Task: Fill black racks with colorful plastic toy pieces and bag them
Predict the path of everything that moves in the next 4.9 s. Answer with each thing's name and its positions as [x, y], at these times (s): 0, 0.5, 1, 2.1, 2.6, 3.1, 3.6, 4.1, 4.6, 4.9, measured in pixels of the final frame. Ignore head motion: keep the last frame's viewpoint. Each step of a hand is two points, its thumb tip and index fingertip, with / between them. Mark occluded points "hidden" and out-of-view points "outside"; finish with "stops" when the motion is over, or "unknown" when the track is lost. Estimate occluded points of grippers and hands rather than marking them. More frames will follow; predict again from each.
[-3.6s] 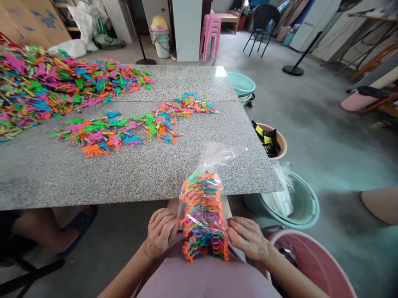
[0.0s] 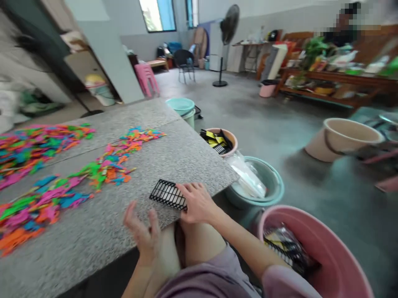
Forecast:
black plastic rack: [169, 195] [164, 201] [169, 203] [159, 213] [154, 217] [153, 210] [153, 211] [154, 212] [154, 212] [163, 212]
small pile of colorful toy guns: [106, 166] [106, 166] [126, 164] [137, 166] [146, 163] [150, 167] [147, 168] [150, 171] [138, 166] [142, 162]
left hand: [156, 208]/[140, 198] [124, 187]/[117, 181] [127, 165]/[117, 162] [129, 181]/[123, 180] [106, 181]/[107, 188] [102, 179]/[102, 176] [116, 185]/[107, 171] [118, 182]/[111, 172] [127, 210]/[128, 197] [168, 228]/[164, 211]
right hand: [183, 214]/[176, 186] [174, 177]/[177, 172] [171, 182]/[178, 175] [167, 201]/[163, 197] [165, 200]/[161, 197] [164, 199]/[157, 193] [126, 128]/[134, 123] [130, 155]/[133, 150] [165, 186]/[151, 181] [158, 174]/[149, 173]

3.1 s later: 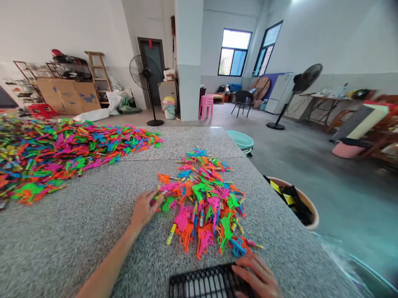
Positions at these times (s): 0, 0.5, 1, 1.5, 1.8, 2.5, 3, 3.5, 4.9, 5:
black plastic rack: [208, 284] [209, 287] [209, 290] [209, 290] [218, 292] [217, 283] [223, 273] [220, 286] stops
pink and orange toy gun: hidden hidden hidden hidden hidden [207, 217] outside outside outside outside
blue and orange toy gun: hidden hidden hidden hidden hidden hidden hidden hidden [231, 275] [213, 277]
left hand: [161, 198]/[158, 191] [169, 210]/[167, 190] [173, 209]/[169, 191] [188, 275]/[190, 248] outside outside outside outside outside outside
right hand: [239, 285]/[232, 269] [191, 147]/[198, 144] [192, 180]/[192, 173] [230, 250]/[216, 234] [225, 226]/[213, 217] [212, 233]/[209, 222] outside outside/[209, 287] [218, 294]/[216, 287] [202, 292]/[201, 287]

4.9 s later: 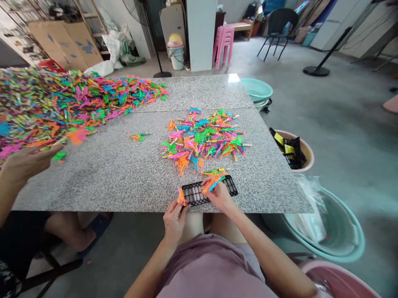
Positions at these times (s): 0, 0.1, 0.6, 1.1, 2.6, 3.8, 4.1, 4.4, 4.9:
black plastic rack: [208, 190] [208, 190] [211, 189] [209, 192] [206, 188] [204, 193] [205, 192] [199, 191] [199, 191]
blue and orange toy gun: [213, 182] [201, 183] [184, 189] [183, 190] [180, 188] hidden hidden hidden hidden
green and orange toy gun: [216, 172] [216, 172] [216, 172] [216, 172] [184, 197] stops
blue and orange toy gun: [197, 162] [197, 162] [197, 162] [197, 162] [193, 162] [206, 173] [204, 176] [209, 186] [230, 201]
left hand: [188, 205]/[188, 202] [188, 205]/[188, 203] [187, 206]/[188, 204] [188, 205]/[188, 202] [189, 199]/[187, 190] [186, 205]/[188, 196] [186, 205]/[188, 197] [201, 206]/[187, 174] [227, 205]/[232, 207]
right hand: [203, 189]/[202, 187] [193, 188]/[193, 186] [184, 188]/[180, 183] [231, 168]/[225, 171] [198, 158]/[195, 160] [199, 183]/[205, 177] [198, 184]/[204, 179] [205, 197]/[211, 187] [231, 203]/[234, 206]

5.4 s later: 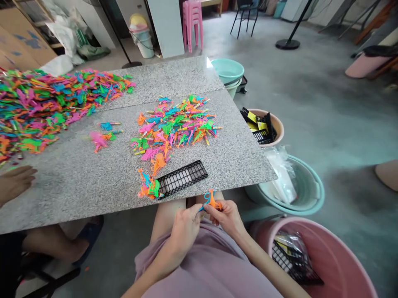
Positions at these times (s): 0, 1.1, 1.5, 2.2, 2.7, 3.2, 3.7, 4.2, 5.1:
black plastic rack: [180, 180] [180, 180] [183, 180] [186, 178] [189, 180] [180, 181] [180, 178] [181, 176] [181, 183]
blue and orange toy gun: [210, 203] [198, 196] [174, 174] [163, 177] [161, 181] hidden hidden hidden hidden
orange toy gun: [159, 162] [159, 162] [159, 162] [159, 162] [159, 162] [159, 162] [175, 168] [159, 192] hidden
left hand: [200, 213]/[207, 217] [206, 201]/[203, 199] [157, 197]/[157, 181] [154, 198]/[159, 184] [154, 201]/[157, 192] [153, 198]/[156, 190] [151, 198]/[154, 189] [156, 198]/[153, 180] [152, 198]/[157, 188]
right hand: [203, 207]/[211, 219] [204, 209]/[208, 211] [175, 179]/[169, 175] [160, 182]/[160, 179] [161, 182]/[157, 181] [166, 165]/[161, 164] [167, 184]/[166, 182] [166, 194]/[161, 192] [204, 146]/[205, 144]

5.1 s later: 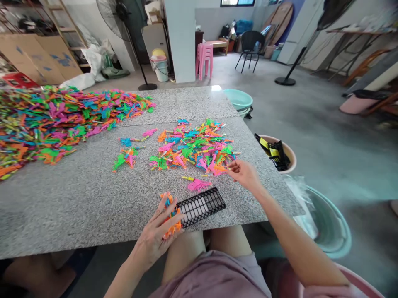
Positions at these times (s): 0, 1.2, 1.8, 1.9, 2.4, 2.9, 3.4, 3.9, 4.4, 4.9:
pink and orange toy gun: [216, 169] [182, 203] [170, 199] [169, 200] [170, 199] hidden hidden hidden hidden hidden
pink toy gun with yellow tip: [198, 184] [198, 184] [198, 184] [198, 184] [198, 186] [198, 187] [183, 214] stops
orange toy gun: hidden hidden hidden hidden hidden hidden hidden hidden [227, 159] [242, 161]
right hand: [227, 172]/[228, 169] [179, 206]/[176, 204] [173, 205]/[171, 202] [176, 204]/[172, 198] [189, 189]/[186, 192] [202, 203]/[204, 197] [181, 228]/[182, 224] [184, 223]/[184, 218] [226, 165]/[231, 160] [253, 175]/[251, 172]

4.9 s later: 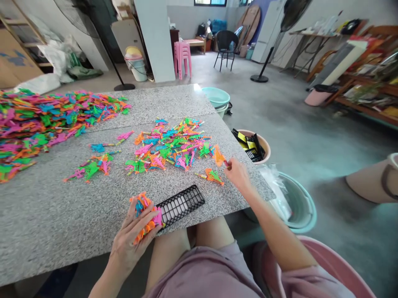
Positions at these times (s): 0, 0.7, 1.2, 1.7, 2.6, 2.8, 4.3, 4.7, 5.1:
pink toy gun with yellow tip: [158, 217] [156, 223] [155, 224] [155, 222] hidden hidden hidden hidden hidden
orange toy gun: [219, 156] [166, 202] [151, 209] [150, 207] hidden hidden hidden hidden hidden
green and orange toy gun: [212, 175] [212, 175] [212, 175] [210, 173] [170, 212] [168, 215] hidden hidden hidden
blue and pink toy gun: hidden hidden hidden hidden [176, 167] [176, 167] [171, 174] [165, 198] [155, 202]
right hand: [229, 168]/[227, 166] [163, 206]/[158, 205] [178, 186]/[174, 182] [217, 181]/[212, 178] [168, 223]/[168, 220] [168, 223]/[168, 222] [174, 185]/[180, 176] [162, 204]/[161, 204] [158, 203]/[157, 207]

